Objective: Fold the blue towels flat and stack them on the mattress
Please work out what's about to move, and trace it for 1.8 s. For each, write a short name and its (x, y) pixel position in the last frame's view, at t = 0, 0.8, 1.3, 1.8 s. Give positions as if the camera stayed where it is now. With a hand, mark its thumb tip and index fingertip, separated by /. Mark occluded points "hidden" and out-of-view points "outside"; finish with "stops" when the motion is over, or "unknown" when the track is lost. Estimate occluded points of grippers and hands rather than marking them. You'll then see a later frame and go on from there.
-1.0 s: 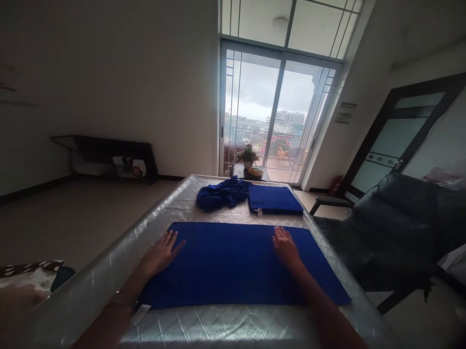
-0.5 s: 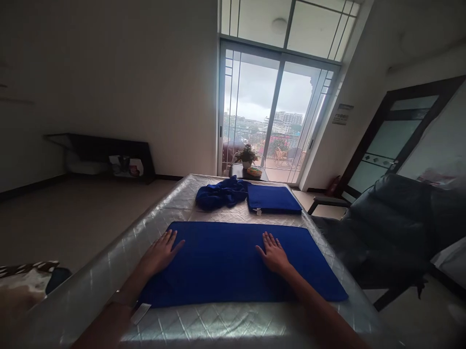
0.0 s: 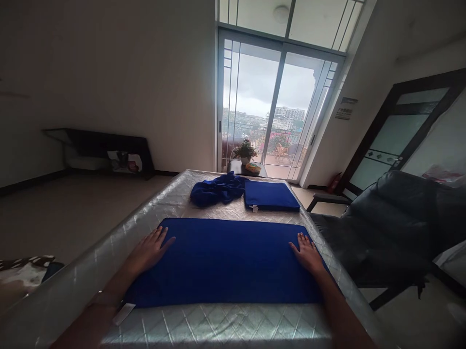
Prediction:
left hand: (170, 242)/(165, 231) (236, 265)/(235, 244) (164, 269)/(163, 250) (165, 271)/(165, 253)

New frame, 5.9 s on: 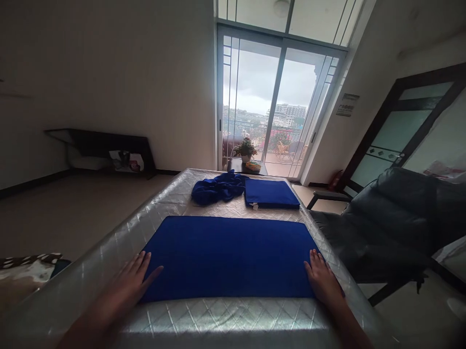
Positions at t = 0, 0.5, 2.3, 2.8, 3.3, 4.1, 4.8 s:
right hand: (306, 267)/(308, 254) (306, 266)/(308, 253) (249, 252)/(258, 237) (293, 249)/(301, 239) (298, 249)/(305, 239) stops

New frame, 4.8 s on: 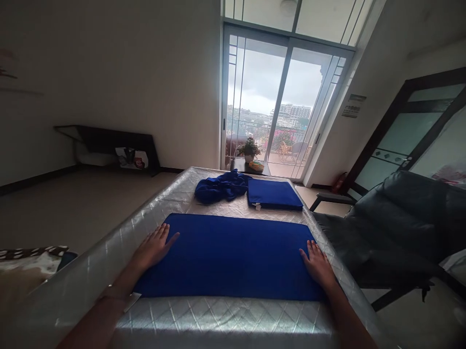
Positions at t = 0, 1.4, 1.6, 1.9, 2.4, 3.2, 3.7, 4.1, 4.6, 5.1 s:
right hand: (301, 253)/(309, 242) (290, 238)/(300, 231) (298, 239)/(308, 232) stops

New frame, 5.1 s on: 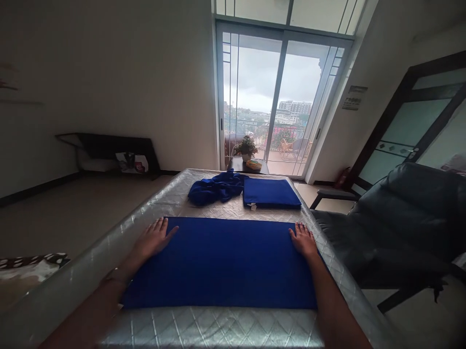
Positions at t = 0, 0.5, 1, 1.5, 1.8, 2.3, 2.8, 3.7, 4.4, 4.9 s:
left hand: (178, 229)/(167, 219) (243, 233)/(240, 221) (212, 229)/(208, 218) (177, 224)/(172, 216) (175, 224)/(169, 216) (176, 224)/(170, 216) (176, 224)/(170, 216) (173, 225)/(170, 217) (233, 229)/(233, 219) (220, 230)/(219, 220)

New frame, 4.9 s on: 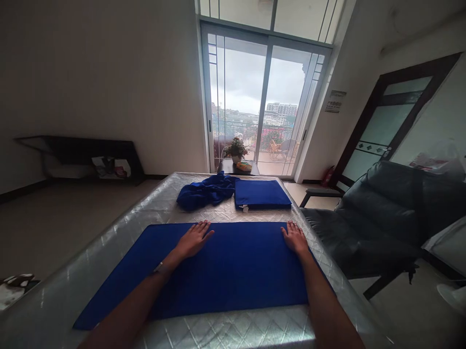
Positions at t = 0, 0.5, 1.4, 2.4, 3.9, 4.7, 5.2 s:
left hand: (212, 234)/(211, 223) (165, 232)/(163, 223) (164, 231)/(160, 222) (161, 233)/(154, 223) (168, 244)/(161, 232) (170, 243)/(163, 231) (163, 243)/(155, 232)

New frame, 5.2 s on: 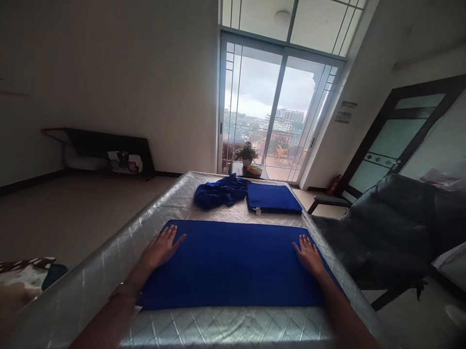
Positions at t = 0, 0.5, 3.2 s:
left hand: (183, 238)/(174, 227) (196, 241)/(190, 227) (186, 262)/(181, 246)

